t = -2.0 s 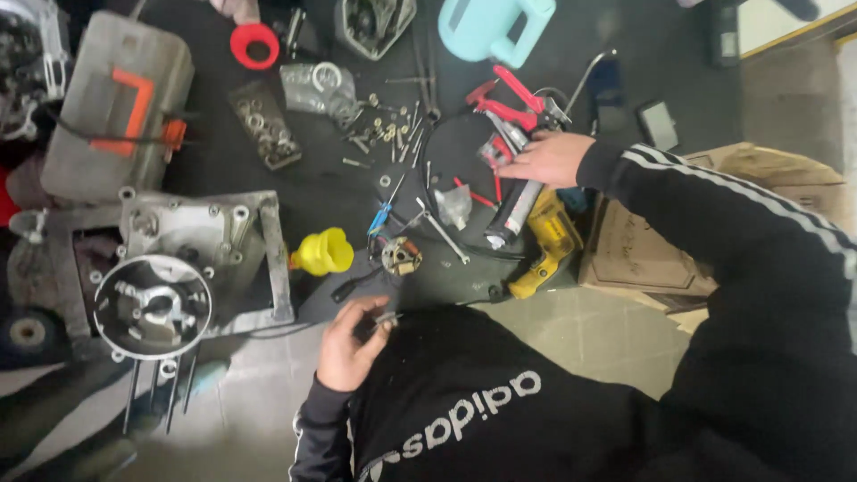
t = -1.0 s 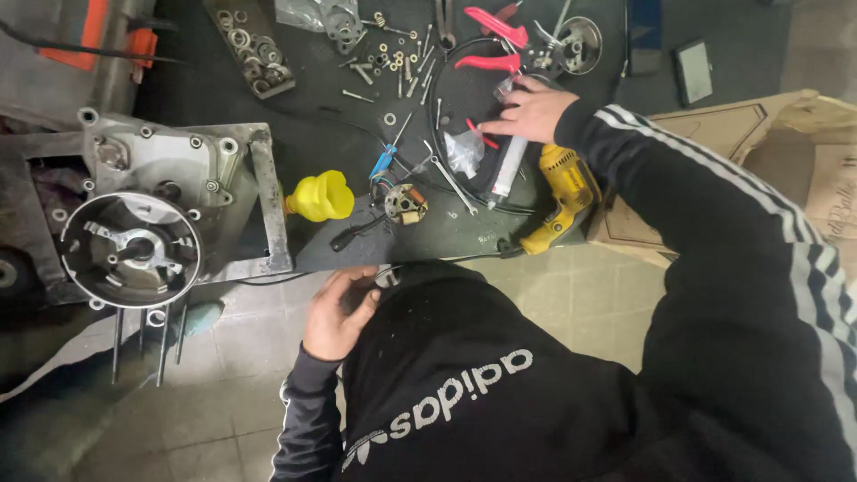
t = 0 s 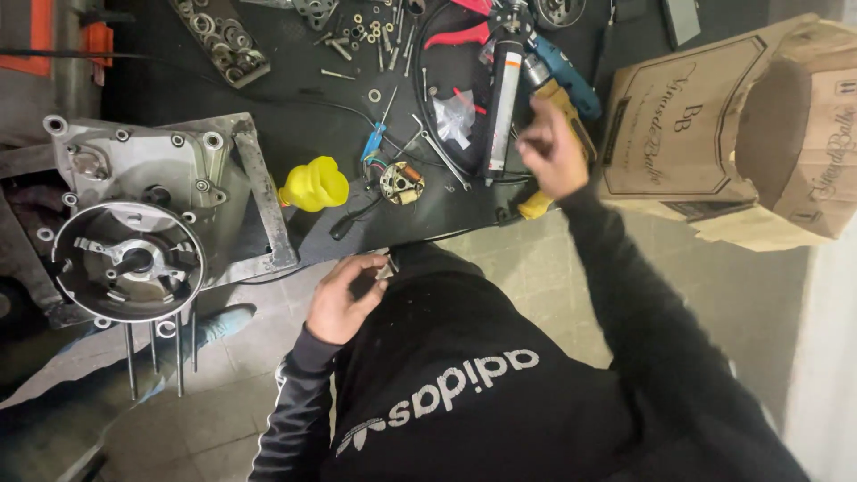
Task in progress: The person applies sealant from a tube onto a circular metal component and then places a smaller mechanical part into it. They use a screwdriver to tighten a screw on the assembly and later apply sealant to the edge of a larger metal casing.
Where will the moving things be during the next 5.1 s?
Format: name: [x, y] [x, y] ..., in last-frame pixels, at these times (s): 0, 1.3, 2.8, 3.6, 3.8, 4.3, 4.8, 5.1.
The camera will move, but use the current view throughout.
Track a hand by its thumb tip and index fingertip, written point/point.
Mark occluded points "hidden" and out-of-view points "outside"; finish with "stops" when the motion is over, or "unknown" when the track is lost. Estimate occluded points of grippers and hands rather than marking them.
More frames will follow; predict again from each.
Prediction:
round stator plate with copper coils and wires: [402, 182] [421, 191] [287, 351] [110, 372] [110, 359] [101, 329] [83, 296] [81, 293]
left hand: [382, 284]/[381, 260] [348, 303]/[340, 278] [275, 463]/[198, 438] [58, 448]/[0, 438] [58, 433]/[1, 417] [55, 360]/[12, 347] [52, 320]/[0, 302] [51, 307]/[1, 283]
right hand: [521, 149]/[531, 104] [415, 218]/[437, 140] [331, 351]/[251, 276] [181, 375]/[138, 293] [168, 367]/[127, 287] [128, 357]/[66, 298] [112, 327]/[39, 256] [105, 325]/[25, 251]

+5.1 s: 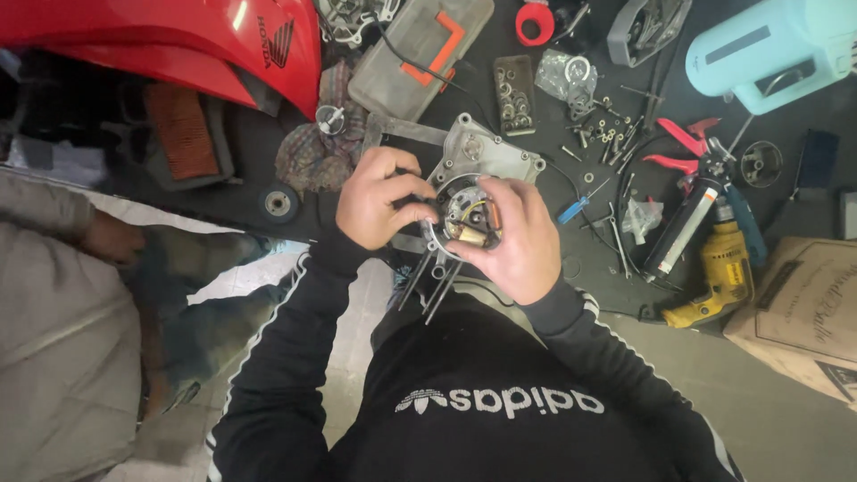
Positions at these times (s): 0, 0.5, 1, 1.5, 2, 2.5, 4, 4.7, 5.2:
left hand: [434, 221]/[430, 193] [425, 217]/[431, 193] [432, 212]/[438, 191] [431, 210]/[438, 195] [419, 213]/[439, 198] [419, 215]/[441, 196] [456, 244]/[455, 191] [473, 245]/[464, 191] [465, 245]/[445, 183]
right hand: [454, 247]/[483, 181] [456, 247]/[487, 179] [457, 247]/[487, 180] [455, 246]/[481, 178] [455, 247]/[480, 180] [456, 248]/[478, 178] [514, 243]/[515, 180] [499, 241]/[492, 182] [502, 246]/[495, 183]

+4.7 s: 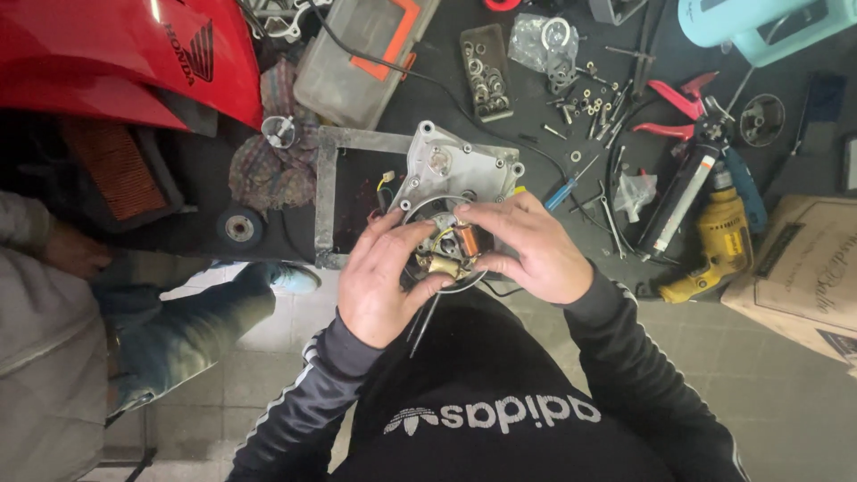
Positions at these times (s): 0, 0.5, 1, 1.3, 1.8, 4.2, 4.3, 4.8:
left hand: [446, 280]/[429, 226] [438, 281]/[406, 220] [439, 279]/[415, 228] [439, 279]/[414, 230] [437, 280]/[419, 234] [460, 412]/[460, 388] [479, 380]/[478, 358] [404, 382]/[405, 369]
right hand: [475, 271]/[461, 210] [480, 275]/[465, 210] [481, 271]/[457, 208] [480, 269]/[455, 206] [479, 274]/[457, 207] [723, 96]/[753, 59] [727, 141]/[754, 102] [676, 208]/[684, 185]

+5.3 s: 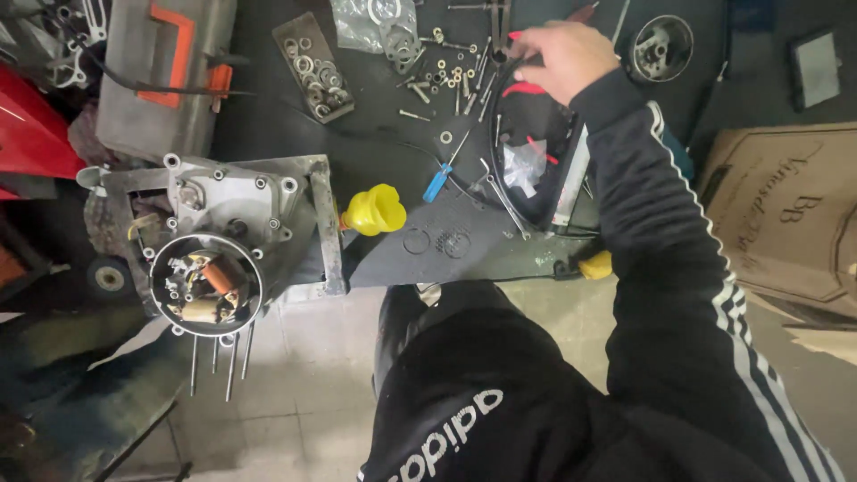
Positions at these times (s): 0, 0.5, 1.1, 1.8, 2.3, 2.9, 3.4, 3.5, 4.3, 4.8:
blue-handled screwdriver: [439, 181] [439, 181] [439, 181] [439, 181] [439, 181] [433, 190] [431, 155] [430, 176] [383, 325] [381, 344]
bunch of small metal screws: hidden hidden hidden hidden [389, 342] [378, 338] [329, 401] [322, 404] [266, 400] [263, 400]
left hand: [389, 472]/[386, 457] [377, 469]/[373, 454] [368, 459]/[364, 445] [380, 417]/[376, 409] [401, 340]/[387, 319] [383, 347]/[374, 341] [345, 388]/[333, 387] [341, 386]/[330, 383] [284, 390]/[280, 378] [282, 394]/[278, 382]
right hand: [520, 74]/[522, 50] [456, 104]/[439, 65] [537, 44]/[529, 16] [500, 169]/[501, 158] [433, 291]/[432, 284] [440, 214]/[430, 194] [412, 194]/[404, 166] [406, 213]/[398, 178] [352, 385]/[330, 387] [350, 407]/[322, 422]

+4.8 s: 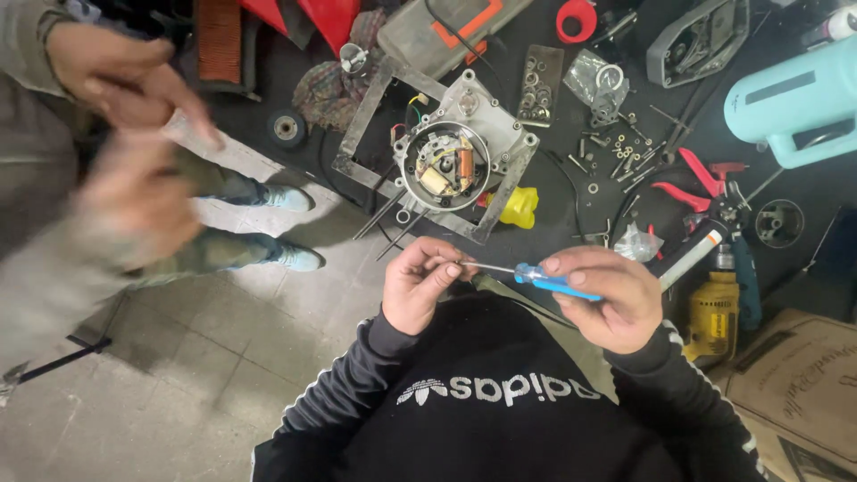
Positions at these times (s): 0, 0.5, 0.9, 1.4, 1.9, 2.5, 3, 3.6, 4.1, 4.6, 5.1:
blue-handled screwdriver: [544, 278] [551, 272] [504, 175] [423, 104] [418, 109] [417, 103] [478, 90] [532, 106] [464, 121] [446, 118] [436, 133]
left hand: [455, 269]/[454, 259] [476, 263]/[472, 249] [447, 186]/[446, 168] [431, 151]/[424, 136] [429, 153]/[427, 116] [418, 148]/[418, 102] [424, 144]/[426, 120] [426, 145]/[423, 135] [422, 122]/[424, 123] [401, 128]/[405, 115] [412, 175]/[394, 123]
right hand: [556, 290]/[576, 273] [548, 289]/[569, 266] [501, 197]/[505, 156] [421, 126]/[409, 86] [417, 131]/[402, 89] [414, 125]/[399, 81] [467, 113]/[470, 71] [524, 116]/[539, 84] [435, 130]/[436, 108] [429, 135]/[430, 121] [438, 145]/[436, 132]

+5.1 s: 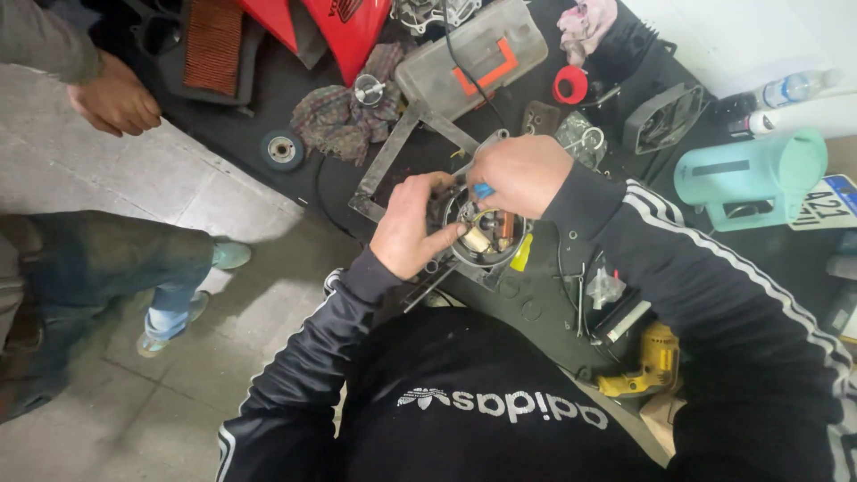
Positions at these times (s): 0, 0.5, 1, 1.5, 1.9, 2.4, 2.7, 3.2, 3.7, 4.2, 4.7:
blue-handled screwdriver: [482, 191] [474, 186] [476, 191] [474, 192] [476, 201] [520, 168] [521, 174] [503, 187] [504, 186] [502, 190] [510, 198]
left hand: [461, 233]/[448, 181] [461, 233]/[448, 184] [462, 233]/[450, 182] [461, 235]/[449, 184] [461, 234]/[449, 183] [473, 206]/[475, 162] [500, 204]/[494, 197] [489, 203]/[491, 187] [486, 202]/[486, 189] [485, 202]/[486, 192] [490, 206]/[492, 194]
right hand: [487, 205]/[484, 193] [485, 206]/[477, 189] [483, 199]/[485, 191] [485, 210]/[482, 193] [490, 210]/[487, 197] [502, 195]/[488, 161] [510, 193]/[506, 154] [509, 202]/[490, 176] [499, 205]/[499, 177] [494, 207]/[522, 179] [513, 218]/[527, 190]

